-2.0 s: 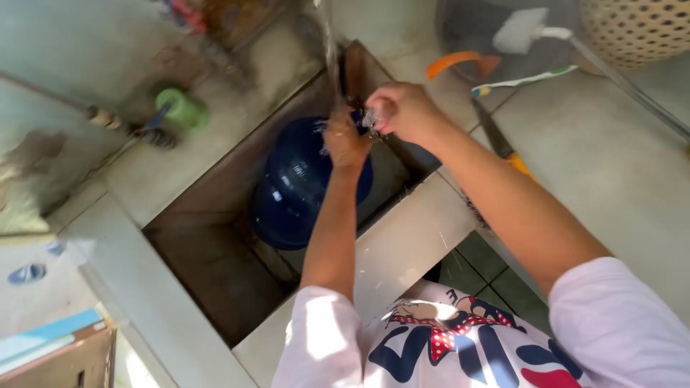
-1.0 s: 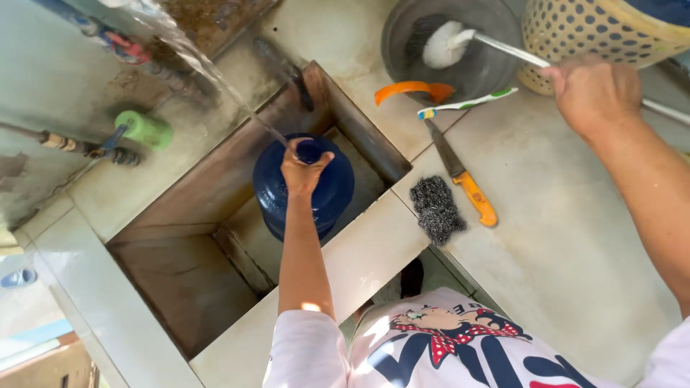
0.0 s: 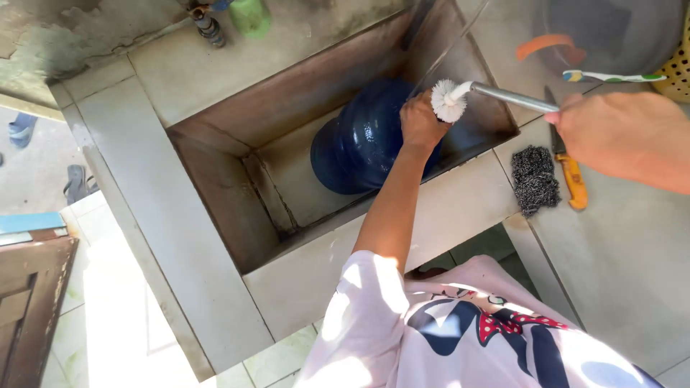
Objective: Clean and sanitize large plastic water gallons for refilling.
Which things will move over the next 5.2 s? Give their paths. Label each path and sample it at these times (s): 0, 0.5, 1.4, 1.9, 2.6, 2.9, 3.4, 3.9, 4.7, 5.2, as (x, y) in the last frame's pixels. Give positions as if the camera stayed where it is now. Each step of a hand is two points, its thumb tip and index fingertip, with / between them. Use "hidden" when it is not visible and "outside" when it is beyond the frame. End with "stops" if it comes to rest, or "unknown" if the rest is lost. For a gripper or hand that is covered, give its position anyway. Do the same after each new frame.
large blue plastic water gallon: (370, 138) (359, 135) (317, 153) (309, 152) (313, 145) (320, 158) (298, 206) (266, 216) (265, 200) (287, 227)
long metal-handled brush with white bristles: (561, 111) (435, 112) (409, 142) (388, 136) (473, 115) (471, 176) (464, 241) (433, 253) (420, 250) (442, 270)
left hand: (451, 123)/(437, 101) (435, 126)/(424, 97) (408, 153)/(411, 136) (396, 148)/(396, 126) (456, 130)/(458, 105) (469, 180)/(483, 162) (457, 225)/(462, 219) (417, 254)/(421, 236) (413, 261)/(422, 253) (443, 266)/(455, 267)
right hand: (547, 142)/(580, 162) (458, 128)/(460, 105) (414, 145)/(420, 143) (409, 141)/(414, 129) (548, 135)/(576, 127) (560, 219)/(575, 210) (464, 247)/(485, 247) (491, 284)/(501, 276) (481, 295)/(491, 286) (459, 291)/(472, 286)

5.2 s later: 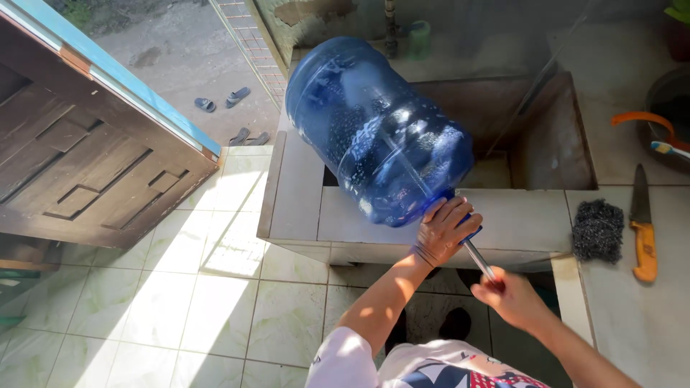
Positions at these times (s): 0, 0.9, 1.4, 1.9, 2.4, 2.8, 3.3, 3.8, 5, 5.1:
large blue plastic water gallon: (379, 131) (412, 130) (406, 126) (381, 134) (390, 131) (437, 122) (541, 161) (565, 170) (516, 160) (513, 159)
long metal-handled brush with white bristles: (468, 244) (486, 242) (495, 226) (487, 249) (511, 244) (526, 286) (614, 346) (609, 312) (563, 320) (560, 281)
left hand: (469, 222)/(478, 218) (482, 231)/(492, 226) (480, 218)/(492, 212) (474, 216)/(485, 213) (486, 209)/(494, 204) (517, 214)/(526, 201) (613, 255)/(631, 235) (613, 272)/(653, 265) (572, 279)/(597, 272) (576, 277)/(594, 271)
right hand: (476, 292)/(490, 298) (503, 288)/(523, 309) (568, 310)/(583, 325) (525, 332)/(547, 361) (573, 341)/(593, 368) outside outside outside outside outside

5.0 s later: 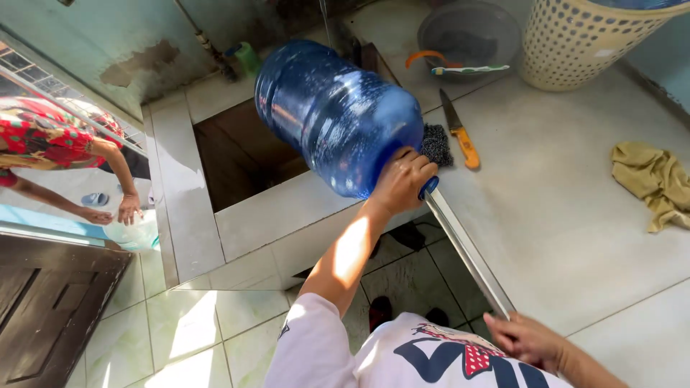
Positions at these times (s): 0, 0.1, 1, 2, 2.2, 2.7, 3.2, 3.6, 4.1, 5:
large blue plastic water gallon: (339, 119) (338, 119) (346, 127) (345, 116) (356, 125) (361, 126) (365, 121) (335, 118) (352, 125) (348, 123)
long metal-handled brush with white bristles: (453, 228) (440, 201) (439, 211) (436, 171) (387, 185) (384, 201) (459, 145) (431, 170) (394, 203) (461, 240)
left hand: (423, 189)/(432, 175) (426, 187)/(431, 176) (422, 207)/(437, 193) (392, 152)/(384, 132) (403, 173)/(388, 153) (403, 185)/(393, 154) (417, 177)/(406, 150) (376, 165)/(359, 132) (383, 169)/(364, 137) (423, 165)/(426, 145)
right hand: (491, 313)/(509, 335) (512, 278)/(525, 290) (498, 277)/(509, 281) (603, 268)/(582, 221) (486, 266)/(456, 227) (351, 219)/(372, 198) (430, 138)/(426, 177) (348, 136)/(364, 168) (358, 190)/(375, 202) (498, 280)/(507, 272)

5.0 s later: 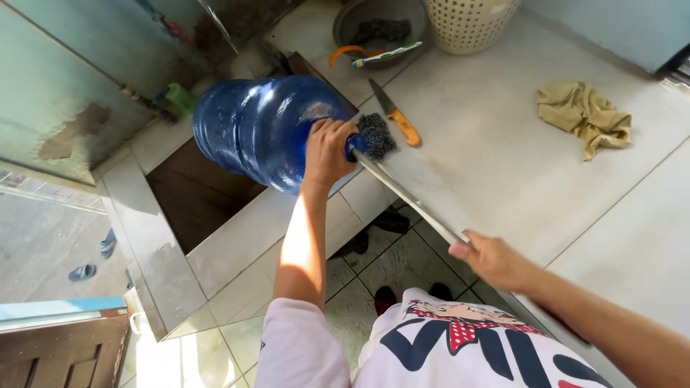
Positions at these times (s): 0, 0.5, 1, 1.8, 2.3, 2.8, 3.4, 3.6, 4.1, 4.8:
large blue plastic water gallon: (275, 131) (268, 114) (283, 113) (287, 134) (295, 131) stops
long metal-handled brush with white bristles: (420, 210) (491, 145) (409, 70) stops
left hand: (359, 151)/(355, 132) (352, 97)/(337, 71) (272, 66)/(255, 69) (290, 115)/(279, 106) (292, 96)/(284, 101) stops
right hand: (455, 238)/(467, 228) (506, 187)/(515, 198) (359, 81)/(357, 64) (274, 96)/(271, 98) (319, 114)/(338, 112) stops

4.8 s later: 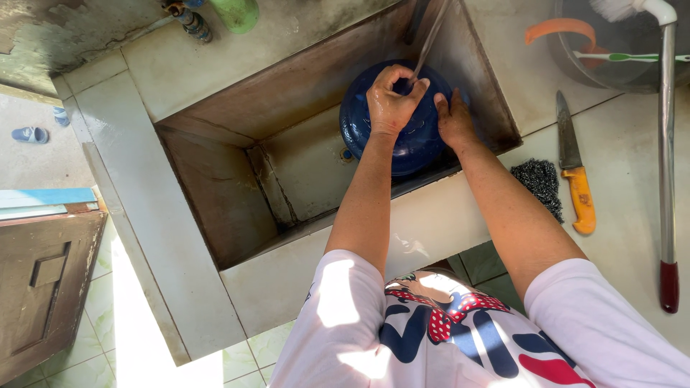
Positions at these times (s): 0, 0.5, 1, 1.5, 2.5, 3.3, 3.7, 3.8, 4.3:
large blue plastic water gallon: (397, 119) (397, 117) (291, 152) (291, 133) (321, 52) (274, 51) (253, 48) (237, 56) (246, 53)
left hand: (424, 81)/(412, 82) (425, 89)/(410, 78) (96, 195)/(71, 199) (109, 205)/(96, 207) (272, 138)/(289, 122) (285, 149)/(298, 131) (280, 139)/(293, 119) (277, 123)/(290, 103) (255, 116)/(269, 94)
right hand: (439, 94)/(458, 88) (437, 93)/(456, 86) (411, 69)/(408, 68) (428, 53)/(430, 76) (288, 72)/outside (209, 115)/outside (195, 143)/(167, 15) (190, 166)/(158, 44) (282, 135)/(263, 21)

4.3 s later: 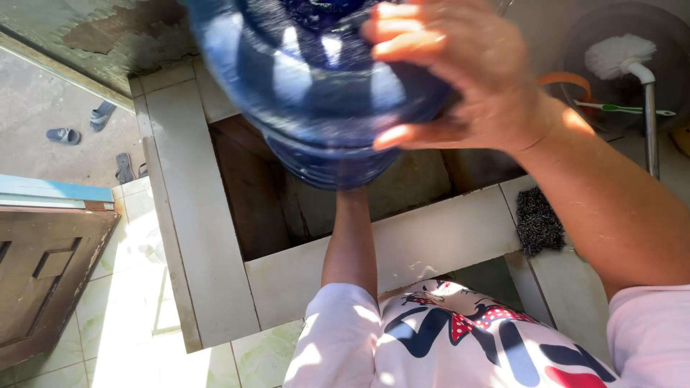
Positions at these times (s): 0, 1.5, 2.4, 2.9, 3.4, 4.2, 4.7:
large blue plastic water gallon: (323, 81) (434, 159) stops
left hand: (302, 137)/(316, 120) (461, 140)/(449, 112) (457, 128)/(445, 129) stops
right hand: (385, 135)/(396, 51) (480, 141)/(478, 146) (465, 151)/(482, 147) (464, 152)/(484, 148) stops

